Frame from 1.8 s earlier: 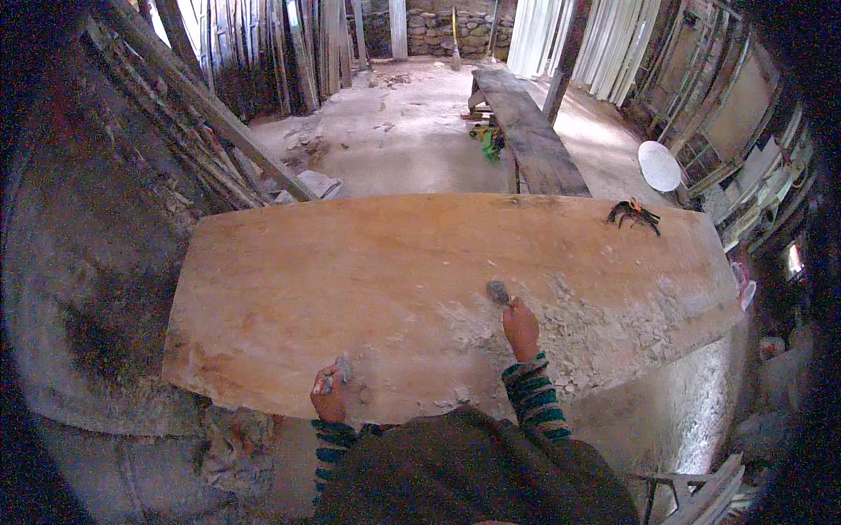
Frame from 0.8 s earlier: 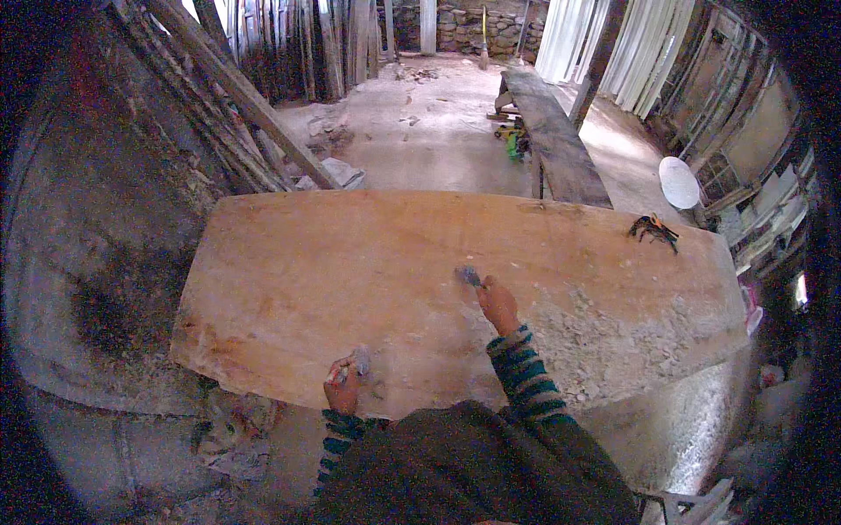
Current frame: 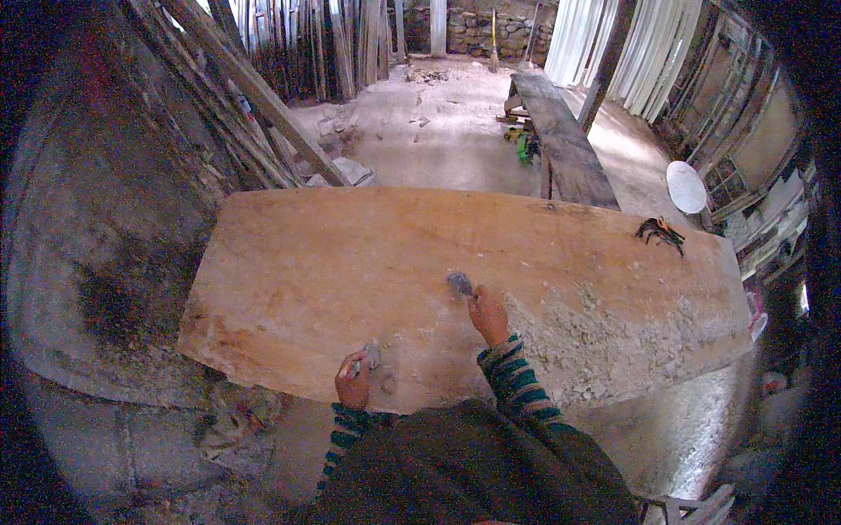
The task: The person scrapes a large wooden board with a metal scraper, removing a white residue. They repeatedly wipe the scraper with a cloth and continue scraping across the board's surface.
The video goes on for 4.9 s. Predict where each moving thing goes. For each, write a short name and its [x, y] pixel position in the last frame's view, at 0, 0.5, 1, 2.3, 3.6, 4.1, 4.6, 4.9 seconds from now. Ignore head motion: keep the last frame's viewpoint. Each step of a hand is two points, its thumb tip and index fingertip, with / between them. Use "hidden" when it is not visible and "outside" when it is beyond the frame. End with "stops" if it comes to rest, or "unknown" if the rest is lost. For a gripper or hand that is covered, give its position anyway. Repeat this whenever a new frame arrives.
metal scraper with dark blade: [464, 287] [477, 326] [520, 400] [527, 432] [558, 441] [472, 432] [426, 431] [459, 426]
small white-crusted paintbrush: [367, 358] [346, 350] [437, 328] [492, 391] [413, 391] [413, 357] [382, 369] [375, 357]
left hand: [365, 360]/[364, 357] [354, 344]/[351, 341] [442, 338]/[445, 327] [491, 394]/[494, 382] [435, 399]/[433, 391] [411, 363]/[412, 357] [378, 380]/[386, 368] [372, 365]/[381, 351]
right hand: [469, 299]/[474, 295] [485, 341]/[494, 335] [517, 420]/[524, 418] [522, 456]/[530, 449] [555, 463]/[564, 452] [459, 452]/[469, 445] [402, 444]/[414, 438] [430, 439]/[446, 434]

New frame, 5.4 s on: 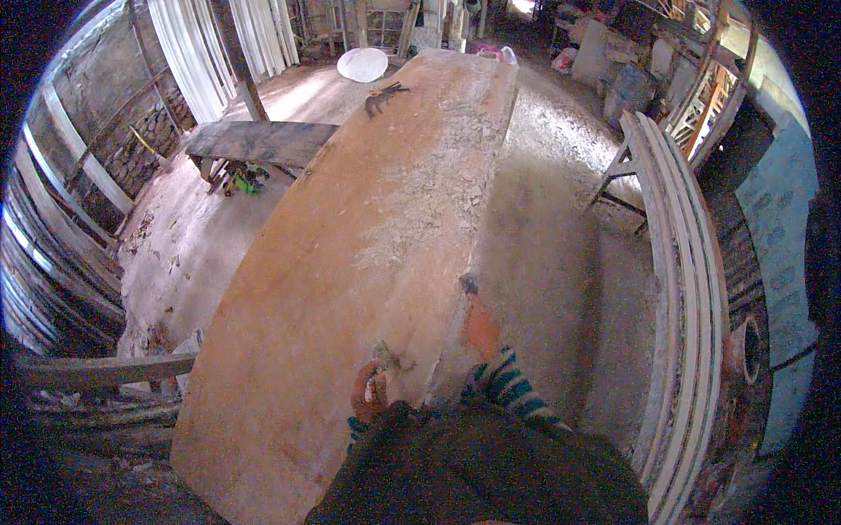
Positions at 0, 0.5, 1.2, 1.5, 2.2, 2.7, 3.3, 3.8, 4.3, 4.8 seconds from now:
metal scraper with dark blade: [470, 289] [479, 255] [483, 238] [475, 193] [477, 205] [489, 230] [480, 259] [474, 276] [476, 276] [481, 278]
small white-crusted paintbrush: [378, 366] [374, 364] [379, 348] [388, 345] [393, 340] [393, 338] [399, 342] [408, 358] stops
left hand: [378, 377]/[373, 366] [379, 367]/[370, 361] [379, 347]/[372, 345] [390, 347]/[381, 346] [393, 338]/[388, 335] [398, 330]/[392, 330] [399, 342]/[396, 344] [411, 366]/[406, 359] [411, 359]/[407, 352] [410, 363]/[412, 365]
right hand: [470, 311]/[471, 298] [476, 269]/[481, 259] [483, 245]/[488, 244] [480, 198]/[486, 198] [484, 214]/[489, 213] [495, 245]/[498, 243] [485, 274]/[490, 269] [479, 293]/[483, 286] stops

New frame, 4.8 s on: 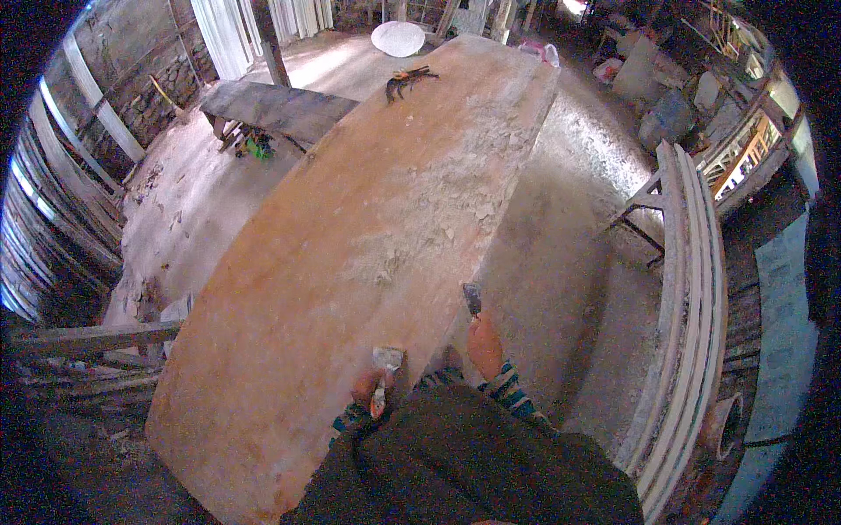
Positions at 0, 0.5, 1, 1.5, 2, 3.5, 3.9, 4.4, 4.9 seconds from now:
metal scraper with dark blade: [473, 302] [469, 301] [470, 298] [466, 315] [480, 280] [505, 253] [495, 234] [499, 236] [491, 223]
small white-crusted paintbrush: [384, 371] [382, 372] [385, 369] [385, 368] [383, 369] [387, 361] [386, 353] [392, 351] [395, 351]
left hand: [384, 376]/[386, 378] [388, 383]/[385, 378] [387, 378]/[387, 377] [382, 375]/[380, 373] [384, 375]/[382, 370] [390, 360]/[383, 361] [387, 353]/[380, 358] [391, 350]/[383, 353] [398, 349]/[390, 351]
right hand: [474, 322]/[478, 316] [467, 323]/[476, 312] [473, 318]/[481, 306] [469, 331]/[476, 320] [477, 300]/[487, 289] [510, 273]/[511, 266] [497, 247]/[498, 237] [505, 247]/[507, 245] [495, 223]/[496, 220]

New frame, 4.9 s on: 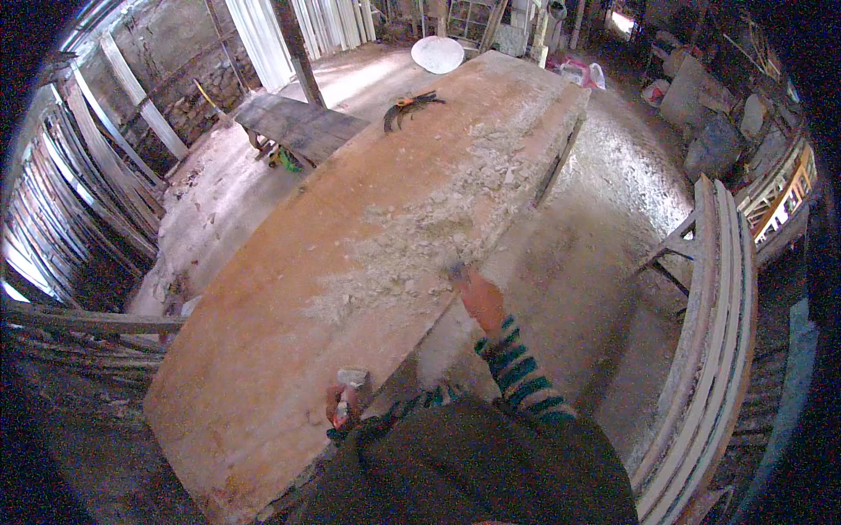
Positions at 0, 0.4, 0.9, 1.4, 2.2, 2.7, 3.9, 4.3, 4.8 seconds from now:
metal scraper with dark blade: [459, 274] [475, 267] [475, 287] [479, 280] [496, 261] [501, 258] [482, 249] [483, 250] [480, 259]
small white-crusted paintbrush: [348, 387] [350, 387] [349, 384] [351, 379] [351, 377] [377, 355] [434, 352] [422, 368] [418, 367]
left hand: [350, 386]/[344, 386] [355, 386]/[349, 386] [353, 383]/[346, 382] [354, 376]/[348, 373] [353, 371]/[346, 368] [379, 354]/[371, 352] [439, 348]/[428, 345] [426, 367]/[417, 368] [422, 358]/[414, 360]
right hand: [462, 275]/[467, 270] [484, 280]/[489, 271] [476, 298]/[483, 295] [483, 294]/[491, 290] [500, 274]/[508, 272] [511, 269]/[514, 264] [500, 248]/[499, 244] [498, 247]/[497, 242] [500, 258]/[500, 253]

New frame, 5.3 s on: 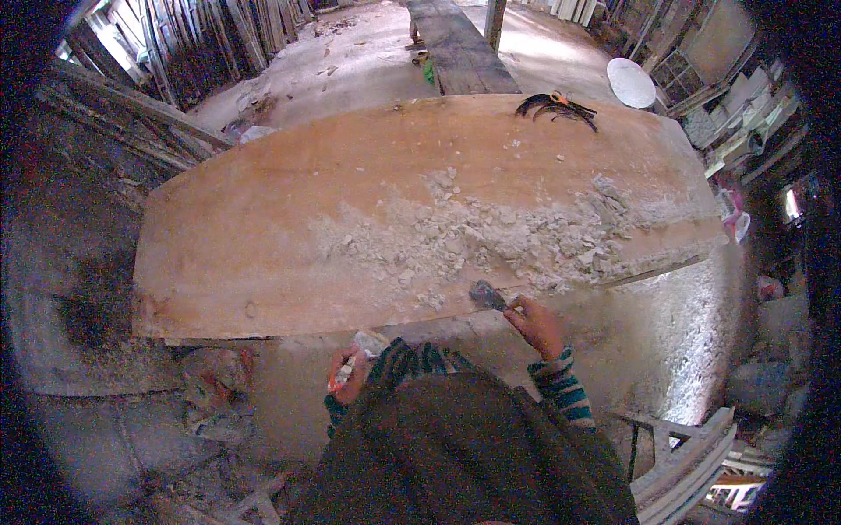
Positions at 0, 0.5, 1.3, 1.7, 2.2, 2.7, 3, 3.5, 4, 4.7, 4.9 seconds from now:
metal scraper with dark blade: [491, 299] [531, 319] [509, 305] [504, 284] [478, 278] [504, 268] [482, 279] [502, 293] [495, 280] [460, 300] [469, 304]
small white-crusted paintbrush: [359, 356] [308, 325] [286, 319] [461, 280] [335, 306] [304, 283] [336, 287] [302, 263] [456, 251] [450, 241] [439, 223]
left hand: [364, 359]/[357, 351] [321, 321]/[317, 314] [304, 319]/[296, 307] [466, 288]/[467, 277] [344, 308]/[346, 298] [316, 294]/[317, 285] [342, 295]/[337, 288] [310, 263]/[313, 261] [451, 252]/[451, 240] [449, 244]/[444, 239] [447, 230]/[447, 222]
right hand: [505, 315]/[512, 307] [541, 338]/[546, 331] [522, 326]/[526, 320] [519, 306]/[522, 302] [490, 300]/[493, 295] [510, 293]/[514, 289] [488, 304]/[497, 299] [509, 322]/[514, 318] [503, 310]/[509, 304] [470, 322]/[481, 315] [474, 327]/[487, 320]

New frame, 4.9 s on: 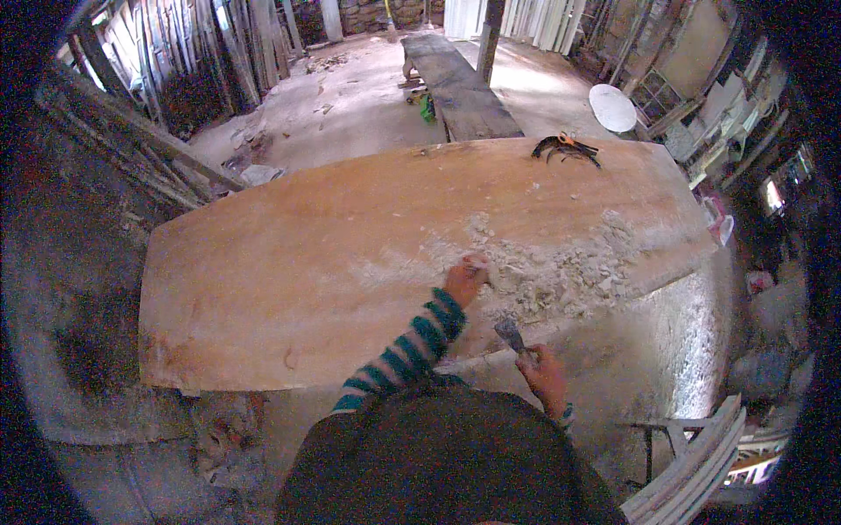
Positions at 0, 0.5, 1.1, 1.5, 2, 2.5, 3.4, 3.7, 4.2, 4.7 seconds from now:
metal scraper with dark blade: [513, 339] [539, 301] [450, 272] [593, 246] [563, 252] [552, 274] [526, 281] [541, 280] [532, 287] [528, 286]
small white-crusted paintbrush: [477, 265] [297, 333] [303, 312] [366, 287] [420, 262] [399, 264] [430, 250] [393, 233] [427, 240] [324, 231]
left hand: [485, 271]/[483, 264] [297, 331]/[293, 324] [308, 311]/[306, 303] [378, 296]/[372, 286] [427, 272]/[422, 267] [407, 271]/[403, 271] [431, 253]/[430, 247] [400, 240]/[399, 233] [430, 247]/[433, 240] [336, 232]/[334, 229]
right hand: [519, 359]/[529, 352] [551, 314]/[560, 303] [460, 276]/[466, 269] [602, 248]/[608, 239] [582, 267]/[583, 263] [568, 288]/[569, 284] [545, 295]/[547, 289] [559, 297]/[560, 291] [547, 304]/[551, 298] [542, 304]/[548, 297]

